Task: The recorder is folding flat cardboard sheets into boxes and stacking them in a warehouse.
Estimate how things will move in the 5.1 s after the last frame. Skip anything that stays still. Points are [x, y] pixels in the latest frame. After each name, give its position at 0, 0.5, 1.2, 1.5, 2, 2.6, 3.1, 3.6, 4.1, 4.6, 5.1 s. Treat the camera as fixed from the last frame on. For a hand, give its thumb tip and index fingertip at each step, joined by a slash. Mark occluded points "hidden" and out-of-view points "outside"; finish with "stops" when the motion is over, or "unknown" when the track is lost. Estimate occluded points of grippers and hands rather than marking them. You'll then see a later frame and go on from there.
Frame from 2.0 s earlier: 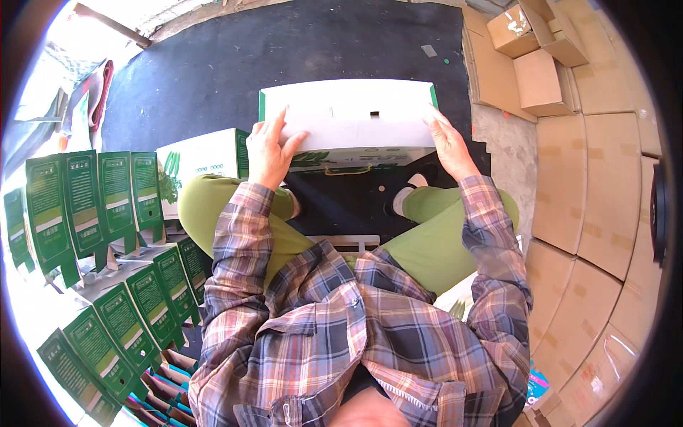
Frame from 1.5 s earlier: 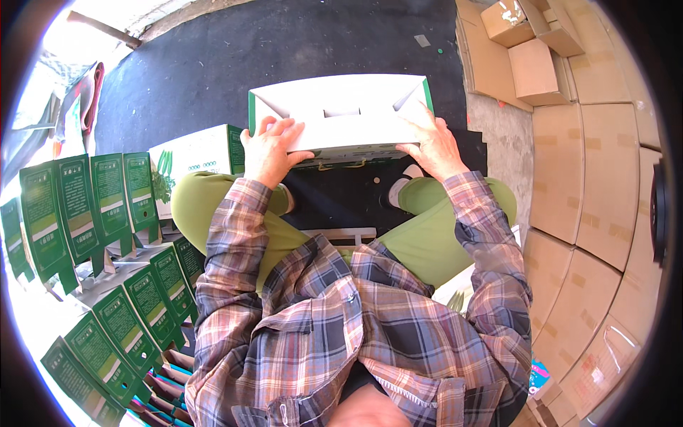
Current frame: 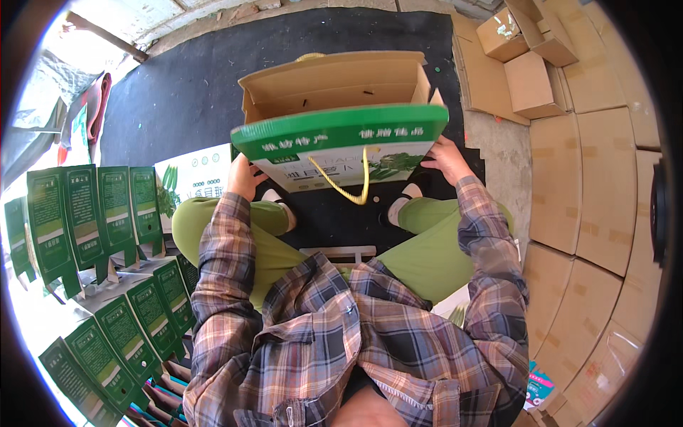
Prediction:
green and white radish gift box: [341, 126] [345, 137] [342, 143] [340, 144] [340, 143] [346, 139] [331, 119] [215, 79] [188, 179] [188, 192] [186, 186]
left hand: [250, 141]/[260, 140] [273, 148]/[264, 130] [282, 145]/[272, 131] [293, 153]/[290, 138] [307, 177]/[308, 140] [323, 176]/[322, 135] [319, 159]/[305, 124] [187, 103]/[183, 99] [185, 212]/[195, 199] [179, 225]/[188, 211] [177, 223]/[186, 225]
right hand: [426, 134]/[419, 132] [425, 137]/[420, 129] [413, 139]/[417, 117] [401, 170]/[401, 132] [403, 166]/[398, 132] [401, 165]/[396, 130] [430, 142]/[430, 115] [439, 137]/[438, 117] [434, 140]/[433, 121] [444, 139]/[444, 121] [501, 171]/[504, 160]

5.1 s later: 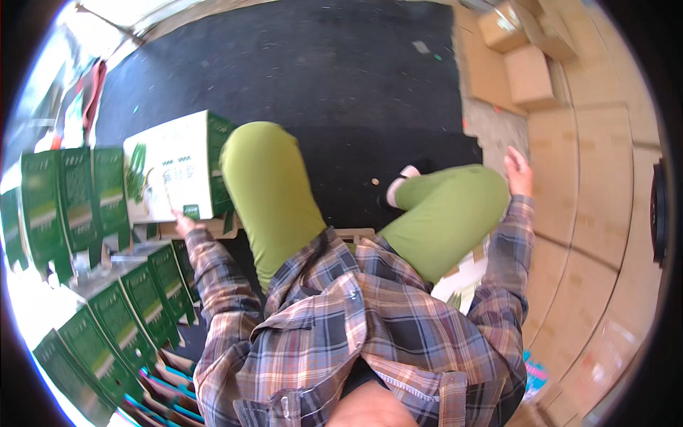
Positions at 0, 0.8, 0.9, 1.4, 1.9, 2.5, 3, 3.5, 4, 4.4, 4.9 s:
green and white radish gift box: [179, 169] [165, 167] stops
green and white radish gift box: hidden [472, 284] [466, 281] [471, 284] [502, 262] [398, 96] [356, 112] [367, 113] [367, 105] [349, 100] [357, 106]
left hand: [170, 207]/[179, 209] [264, 119]/[266, 106] [268, 125]/[271, 114] [272, 131]/[276, 121] [290, 128]/[292, 115] [251, 96]/[229, 75] [239, 102]/[235, 94] [282, 127]/[280, 115] [275, 120]/[270, 109] [229, 105]/[227, 100] [267, 100]/[262, 54]
right hand: [503, 155]/[506, 145] [431, 290]/[424, 290] [431, 287]/[423, 285] [442, 300]/[433, 293] [504, 268]/[497, 264] [517, 136]/[504, 133] [482, 99]/[461, 106] [448, 83]/[492, 78] [469, 92]/[491, 71] [459, 114]/[464, 81] [460, 126]/[465, 94]

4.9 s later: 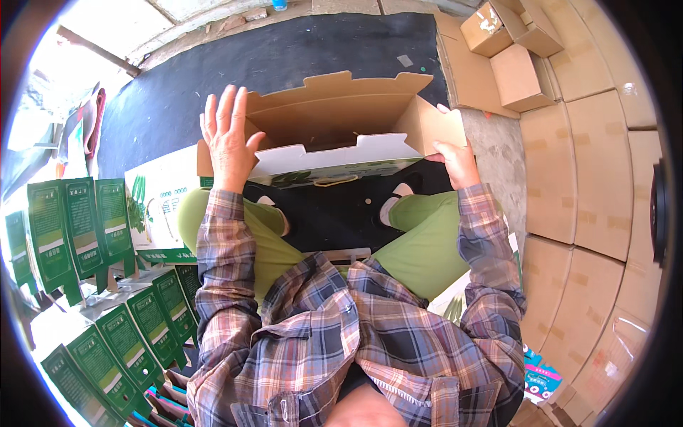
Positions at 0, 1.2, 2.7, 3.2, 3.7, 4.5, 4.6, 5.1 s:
green and white radish gift box: [336, 130] [327, 141] [336, 142] [339, 128] [339, 117] [337, 140] [342, 141] [346, 148]
left hand: [253, 131]/[244, 89] [219, 168]/[217, 130] [237, 123]/[234, 121] [226, 124]/[247, 129] [254, 142]/[261, 138] [274, 153]/[259, 124] [278, 159]/[262, 121] [298, 171]/[276, 128]
right hand: [439, 139]/[441, 107] [408, 143]/[402, 126] [424, 114]/[417, 121] [440, 111]/[428, 115] [422, 131]/[416, 127] [423, 133]/[421, 140] [422, 145]/[421, 145] [410, 146]/[415, 132]

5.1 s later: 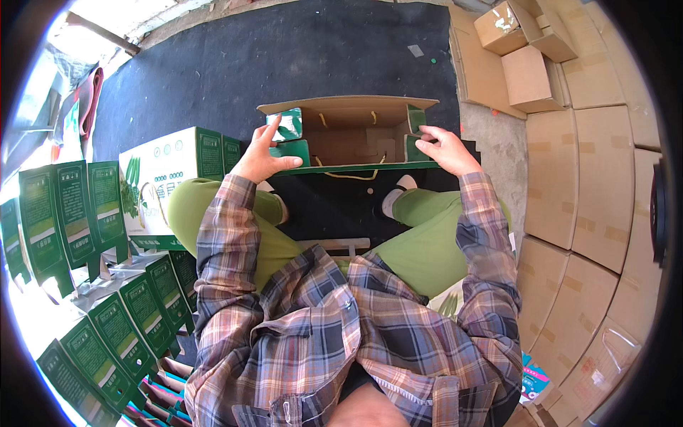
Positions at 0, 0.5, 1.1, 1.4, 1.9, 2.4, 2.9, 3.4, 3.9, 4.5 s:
green and white radish gift box: [350, 137] [347, 131] [345, 131] [343, 129] [344, 126] [278, 41] [125, 174] [146, 194] [151, 188] [141, 188]
left hand: [299, 159]/[277, 113] [287, 135]/[277, 117] [306, 164]/[309, 127] [308, 163]/[309, 124] [323, 164]/[321, 130] [252, 91]/[218, 80] [118, 230]/[121, 209] [141, 240]/[144, 227] [134, 242]/[126, 253] [257, 143]/[260, 128]
right hand: [417, 139]/[422, 124] [415, 123]/[414, 116] [409, 158]/[401, 122] [405, 158]/[397, 122] [410, 154]/[409, 119] [459, 137]/[459, 119] [453, 137]/[452, 120] [450, 142]/[449, 126] [482, 144]/[484, 132] [453, 293]/[449, 294]

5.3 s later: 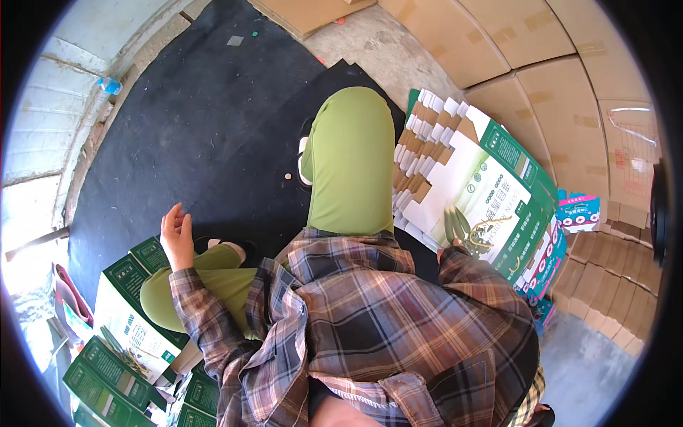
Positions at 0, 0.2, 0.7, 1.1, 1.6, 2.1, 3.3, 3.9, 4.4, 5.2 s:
green and white radish gift box: [491, 197] [491, 201] [492, 176] [317, 62] [224, 138] [215, 142] [208, 146] [214, 151] [212, 155] [206, 153]
left hand: [187, 215]/[180, 202] [190, 212]/[184, 199] [194, 209]/[187, 195] [182, 207]/[166, 193] [100, 255]/[98, 241] [136, 215]/[129, 211] [123, 239]/[121, 231] [144, 212]/[133, 201] [170, 222]/[160, 205] [175, 217]/[140, 207]
right hand: [464, 230]/[450, 229] [468, 231]/[453, 225] [483, 155]/[477, 154] [436, 65]/[416, 62] [298, 38]/[291, 56] [274, 44]/[300, 23] [276, 74]/[253, 41] [282, 83]/[263, 51] [261, 88]/[252, 56] [249, 97]/[245, 88]

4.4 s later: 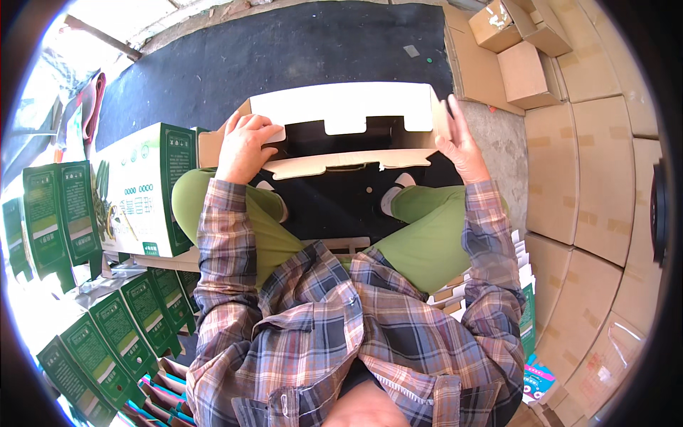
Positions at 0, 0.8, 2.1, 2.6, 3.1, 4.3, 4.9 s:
green and white radish gift box: [344, 128] [339, 124] [336, 126] [355, 97] [343, 111] [344, 124] [343, 121]
left hand: [272, 145]/[279, 125] [285, 146]/[262, 110] [236, 104]/[242, 104] [233, 104]/[249, 101] [256, 120]/[264, 121] [275, 148]/[267, 105] [292, 132]/[281, 114]
right hand: [442, 130]/[446, 99] [425, 125]/[417, 111] [433, 107]/[423, 118] [461, 98]/[446, 103] [426, 122]/[421, 122] [419, 143]/[418, 120] [411, 116]/[410, 114]

